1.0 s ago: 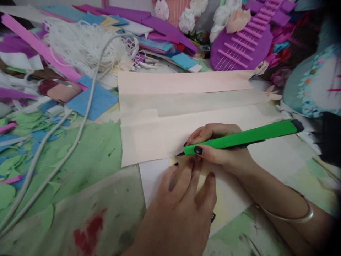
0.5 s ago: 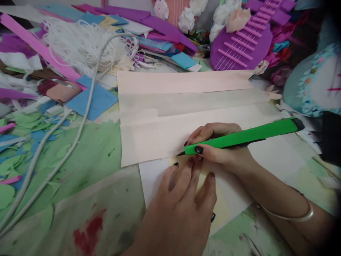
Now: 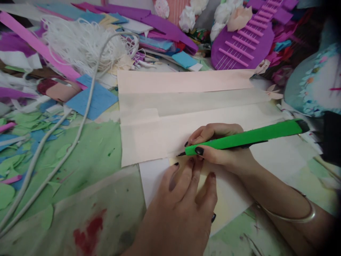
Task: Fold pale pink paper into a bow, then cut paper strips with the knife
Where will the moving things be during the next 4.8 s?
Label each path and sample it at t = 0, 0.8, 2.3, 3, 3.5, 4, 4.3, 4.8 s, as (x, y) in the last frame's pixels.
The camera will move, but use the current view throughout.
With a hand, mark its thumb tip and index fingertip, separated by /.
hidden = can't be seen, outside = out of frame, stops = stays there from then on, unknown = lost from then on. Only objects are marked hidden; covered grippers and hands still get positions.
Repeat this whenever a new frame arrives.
green utility knife: (243, 138) (244, 135) (246, 134) (249, 131) (249, 131) (251, 131) (253, 130) (256, 127)
right hand: (198, 151)/(198, 148) (200, 146)/(202, 145) (200, 145)/(204, 146) (204, 143)/(206, 144) (206, 142)/(207, 143) (207, 141)/(209, 142) (208, 140)/(212, 142) (212, 138)/(216, 141)

